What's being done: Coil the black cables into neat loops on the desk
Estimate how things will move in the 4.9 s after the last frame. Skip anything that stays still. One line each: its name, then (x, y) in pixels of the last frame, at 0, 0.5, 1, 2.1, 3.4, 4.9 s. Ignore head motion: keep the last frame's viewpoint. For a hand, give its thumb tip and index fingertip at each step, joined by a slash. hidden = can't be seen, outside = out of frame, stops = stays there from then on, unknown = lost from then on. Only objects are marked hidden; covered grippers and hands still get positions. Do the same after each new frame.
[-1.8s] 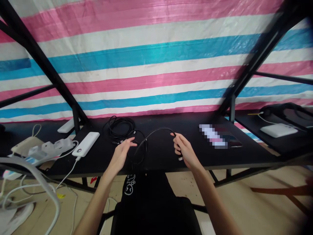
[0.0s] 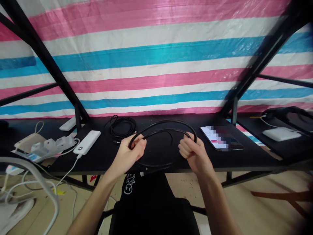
black cable: (160, 138) (162, 142) (161, 142) (156, 140) (162, 126) (162, 127)
thick black cable: (120, 127) (120, 127) (120, 127) (120, 127) (121, 122) (135, 115)
left hand: (142, 136)/(140, 150) (132, 130)/(154, 144) (143, 136)/(137, 150) (135, 137)/(143, 144) (130, 133)/(128, 127) (104, 124)/(109, 133)
right hand: (184, 139)/(190, 147) (199, 125)/(195, 147) (165, 141)/(171, 129) (173, 144)/(177, 158) (171, 124)/(175, 118) (151, 136)/(155, 127)

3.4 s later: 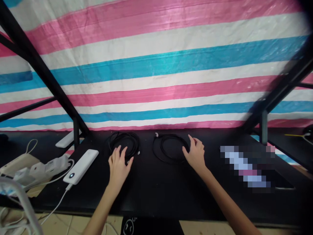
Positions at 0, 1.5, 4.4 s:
thick black cable: (121, 145) (139, 145) (111, 179)
left hand: (132, 157)/(129, 149) (94, 158)/(98, 176) (45, 160)/(46, 165)
right hand: (184, 146)/(188, 137) (160, 179)/(164, 158) unknown

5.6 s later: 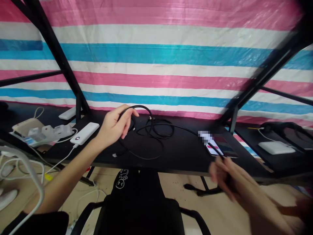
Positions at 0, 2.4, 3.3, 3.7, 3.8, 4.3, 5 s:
thick black cable: (149, 133) (159, 143) (168, 118) (183, 81) (188, 74) (161, 100) (158, 119)
left hand: (132, 110)/(137, 117) (99, 130)/(99, 126) (124, 124)/(123, 132) (120, 100)/(120, 115) (135, 104)/(132, 118) (149, 115)/(148, 115) (155, 96)/(148, 108)
right hand: (212, 155)/(202, 169) (212, 138)/(206, 136) (197, 128)/(197, 127) (239, 109)/(240, 131) (235, 99)/(233, 123) (188, 84)/(179, 107) (167, 94)/(162, 93)

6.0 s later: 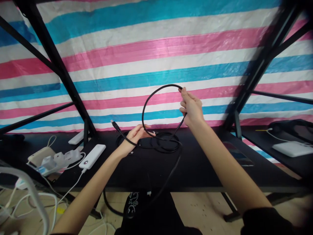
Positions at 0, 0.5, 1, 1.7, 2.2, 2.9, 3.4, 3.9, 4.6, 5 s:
thick black cable: (161, 122) (175, 112) (152, 115) (146, 113) (139, 109) (136, 110) (145, 119) (145, 117) (126, 112) (150, 130)
left hand: (146, 128)/(149, 128) (132, 148)/(132, 152) (132, 99)/(134, 104) (140, 124)/(136, 132) (106, 96)/(109, 97) (124, 117)/(123, 116) (117, 117)/(104, 109) (124, 96)/(126, 114) (86, 94)/(90, 118) (127, 112)/(125, 130)
right hand: (182, 86)/(179, 90) (201, 85)/(202, 80) (166, 92)/(152, 108) (165, 90)/(165, 103) (162, 105)/(158, 112) (145, 109)/(146, 105) (150, 106)/(146, 107) (146, 113)/(143, 111) (168, 120)/(166, 126) (164, 116)/(160, 120)

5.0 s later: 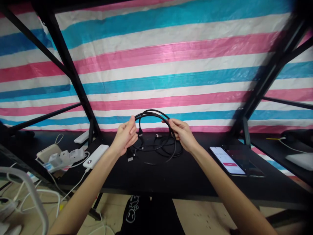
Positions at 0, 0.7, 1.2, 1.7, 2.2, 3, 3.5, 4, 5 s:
thick black cable: (154, 134) (155, 146) (149, 141) (150, 140) (146, 141) (155, 138) (154, 141) (158, 176) (152, 145)
left hand: (133, 115)/(130, 133) (146, 126)/(144, 132) (131, 123)/(135, 133) (138, 136)/(135, 143) (124, 130)/(122, 139) (129, 128)/(134, 145) (136, 136)/(137, 146) (156, 154)/(156, 149) (139, 138)/(140, 142)
right hand: (169, 120)/(165, 124) (158, 135)/(157, 129) (165, 132)/(159, 129) (176, 126)/(170, 127) (180, 144)/(176, 146) (172, 135)/(169, 137) (162, 138)/(160, 142) (162, 199)/(152, 147) (172, 172)/(162, 152)

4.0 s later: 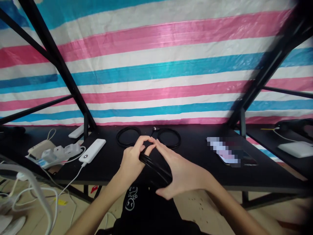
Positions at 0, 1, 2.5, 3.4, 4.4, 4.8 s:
thick black cable: (156, 170) (149, 138) (157, 163) (158, 151) (180, 130) (191, 132)
left hand: (153, 147)/(153, 142) (134, 130)/(137, 135) (151, 154)/(143, 158) (154, 166)/(146, 140) (99, 131)/(92, 139) (104, 137)/(101, 142)
right hand: (159, 192)/(149, 140) (170, 165)/(159, 145) (167, 195)/(153, 131) (162, 156)/(161, 126) (206, 112)/(205, 118) (219, 110)/(214, 115)

